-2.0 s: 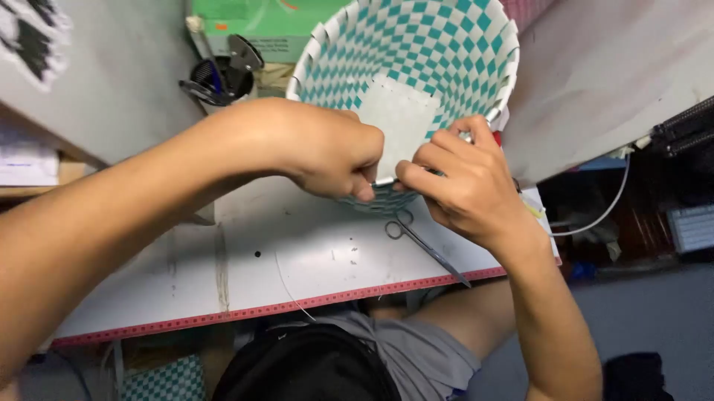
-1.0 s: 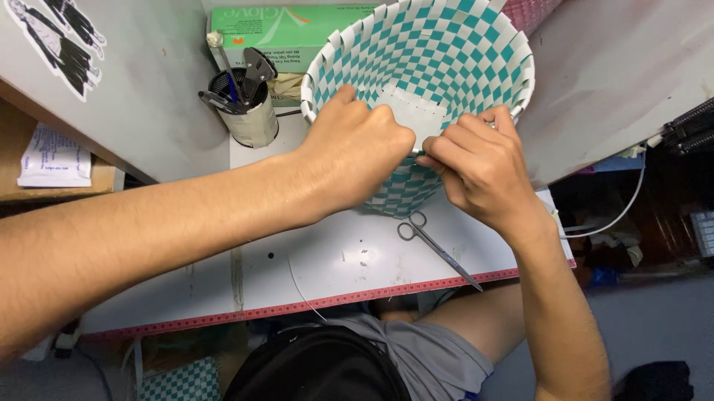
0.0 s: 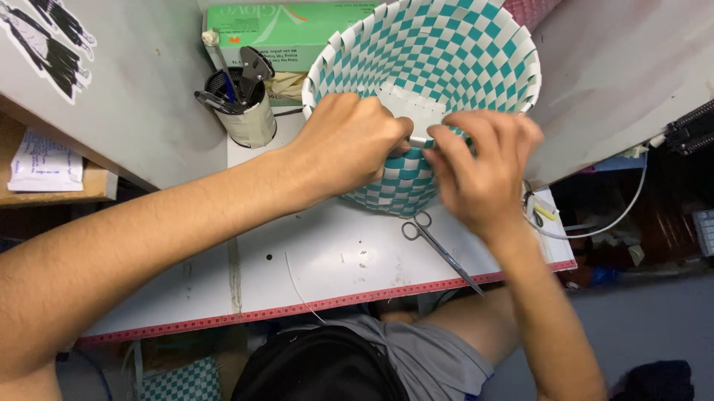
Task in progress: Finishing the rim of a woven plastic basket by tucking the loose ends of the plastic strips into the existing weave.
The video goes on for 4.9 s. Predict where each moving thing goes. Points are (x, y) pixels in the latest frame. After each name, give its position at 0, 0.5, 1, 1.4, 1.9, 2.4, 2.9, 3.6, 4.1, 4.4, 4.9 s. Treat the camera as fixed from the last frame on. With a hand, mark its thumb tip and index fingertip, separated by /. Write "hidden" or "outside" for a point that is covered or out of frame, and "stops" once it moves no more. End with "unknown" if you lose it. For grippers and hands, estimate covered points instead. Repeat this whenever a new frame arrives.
left hand: (379, 146)/(393, 141) (391, 143)/(400, 144) (400, 144)/(408, 144) (407, 146)/(410, 145) (432, 170)/(407, 167) (423, 159)/(409, 168) (400, 176)/(411, 169) (400, 175)/(401, 176) (392, 174)/(413, 164) (395, 173)/(411, 168) (394, 178)/(408, 175)
right hand: (429, 145)/(435, 130) (392, 217)/(388, 209) (402, 206)/(398, 209) (408, 206)/(404, 209) (408, 207)/(403, 212) (441, 215)/(441, 217) (466, 166)/(461, 181) (444, 174)/(452, 188) (442, 169)/(451, 163) (436, 174)/(445, 172) (478, 166)/(455, 189)

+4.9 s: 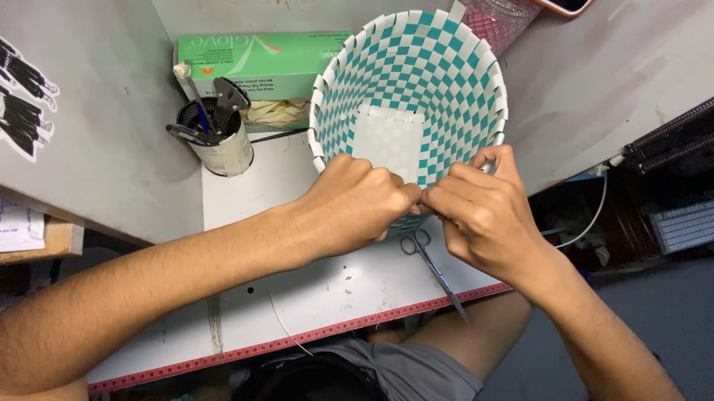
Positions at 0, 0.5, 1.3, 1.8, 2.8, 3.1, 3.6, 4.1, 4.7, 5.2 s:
teal and white woven basket: (406, 118) (408, 119) (408, 117) (411, 117) (414, 115) (415, 114) (414, 117) (415, 117) (419, 112) (421, 112)
left hand: (378, 202)/(391, 198) (403, 206)/(387, 204) (414, 207)/(388, 208) (412, 200)/(390, 205) (395, 193)/(388, 190) (392, 185)/(385, 191) (403, 193)/(390, 201) (400, 185)/(384, 195) (401, 159)/(408, 166) (404, 162)/(413, 166)
right hand: (458, 191)/(439, 213) (455, 191)/(437, 209) (434, 197)/(429, 199) (449, 195)/(448, 193) (457, 185)/(467, 196) (456, 185)/(469, 196) (448, 183)/(464, 194) (451, 183)/(464, 193) (440, 190)/(450, 176) (424, 186)/(445, 197)

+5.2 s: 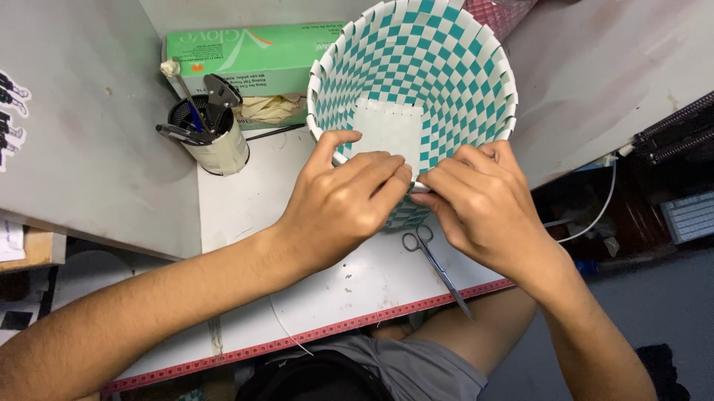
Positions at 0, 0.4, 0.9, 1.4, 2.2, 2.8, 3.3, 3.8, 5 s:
teal and white woven basket: (411, 109) (411, 110) (413, 111) (412, 113) (411, 111) (415, 112) (413, 112) (419, 111) (434, 106)
left hand: (393, 163)/(402, 167) (393, 165)/(400, 174) (379, 180)/(396, 187) (379, 176)/(396, 185) (389, 176)/(401, 183) (396, 197)/(390, 201) (375, 186)/(383, 189) (392, 171)/(405, 171) (421, 144)/(445, 145)
right hand: (416, 186)/(438, 198) (443, 181)/(431, 201) (434, 179)/(435, 204) (421, 186)/(436, 206) (420, 186)/(433, 207) (425, 190)/(432, 202) (424, 183)/(433, 196) (408, 219)/(406, 214) (437, 195)/(440, 195)

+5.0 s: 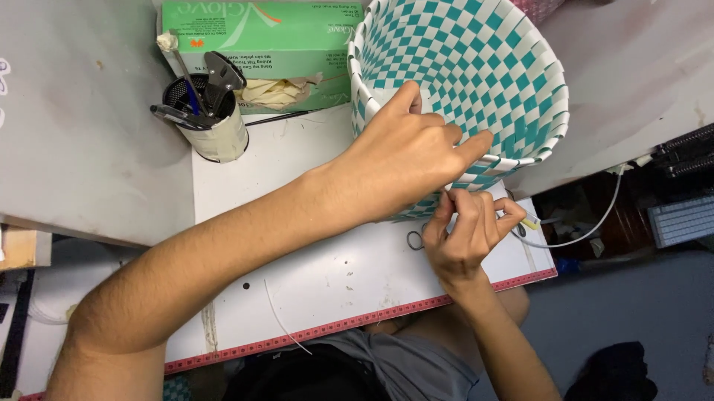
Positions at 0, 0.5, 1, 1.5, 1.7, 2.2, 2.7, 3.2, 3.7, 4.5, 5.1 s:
teal and white woven basket: (454, 98) (455, 95) (455, 96) (455, 97) (455, 101) (447, 98) (445, 99) (445, 99) (442, 99) (442, 113) (443, 115)
left hand: (436, 139)/(463, 141) (435, 132)/(459, 155) (479, 158)/(454, 166) (465, 175)/(460, 169) (487, 177)/(462, 173) (451, 157)/(449, 172) (446, 146)/(451, 172) (463, 140)/(450, 171) (455, 150)/(446, 179) (438, 179)/(449, 170) (439, 180)/(444, 179)
right hand: (450, 194)/(452, 194) (452, 197)/(456, 194) (453, 195)/(456, 195) (453, 192)/(477, 182) (464, 192)/(528, 124) (471, 173)/(487, 187) (456, 169)/(489, 187) (450, 182)/(487, 179) (470, 168)/(484, 197) (447, 174)/(474, 174) (448, 172)/(478, 180)

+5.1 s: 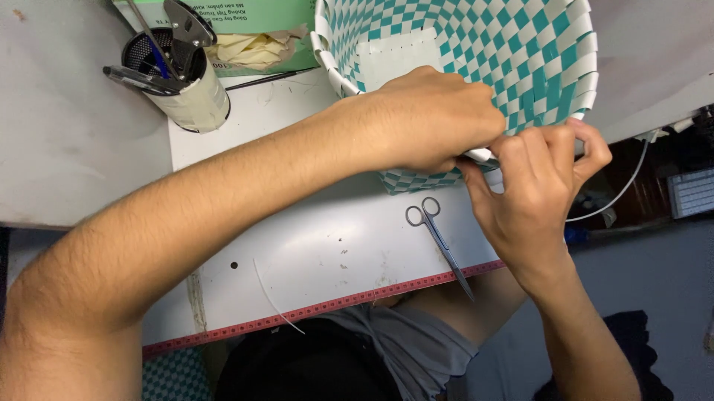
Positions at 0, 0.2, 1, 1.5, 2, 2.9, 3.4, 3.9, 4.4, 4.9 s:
left hand: (446, 150)/(452, 148) (447, 150)/(451, 147) (443, 167)/(439, 153) (455, 171)/(433, 162) (440, 170)/(447, 165) (468, 201)/(443, 171) (445, 176)/(446, 171) (443, 177)/(447, 168) (443, 171)/(440, 175) (442, 172)/(447, 175)
right hand: (456, 140)/(491, 150) (459, 139)/(490, 150) (456, 144)/(488, 161) (482, 154)/(495, 191) (479, 155)/(488, 186) (504, 173)/(491, 196) (462, 152)/(485, 180) (463, 154)/(484, 181) (467, 146)/(488, 180) (457, 163)/(498, 188)

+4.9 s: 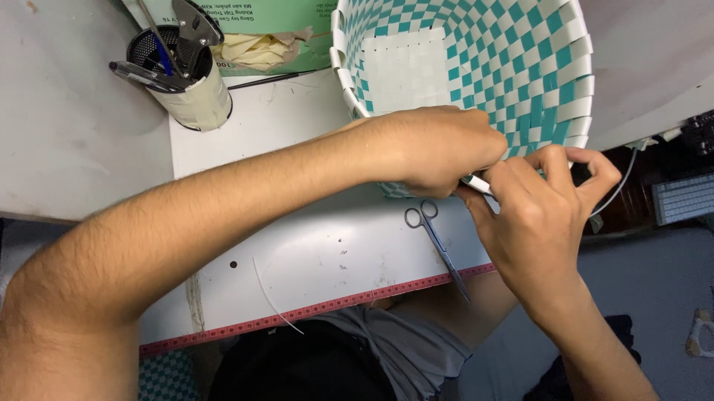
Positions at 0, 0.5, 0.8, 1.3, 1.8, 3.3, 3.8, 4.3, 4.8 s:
left hand: (441, 176)/(446, 179) (446, 187)/(442, 172) (462, 202)/(441, 171) (484, 199)/(442, 172) (466, 183)/(449, 178) (460, 161)/(472, 159) (490, 184)/(470, 157) (452, 154)/(465, 152) (460, 142)/(469, 162)
right hand: (456, 168)/(495, 192) (458, 155)/(492, 201) (501, 157)/(493, 199) (515, 163)/(500, 203) (439, 168)/(505, 184) (493, 187)/(510, 170) (490, 183)/(496, 167) (537, 157)/(509, 157) (513, 172)/(523, 178)

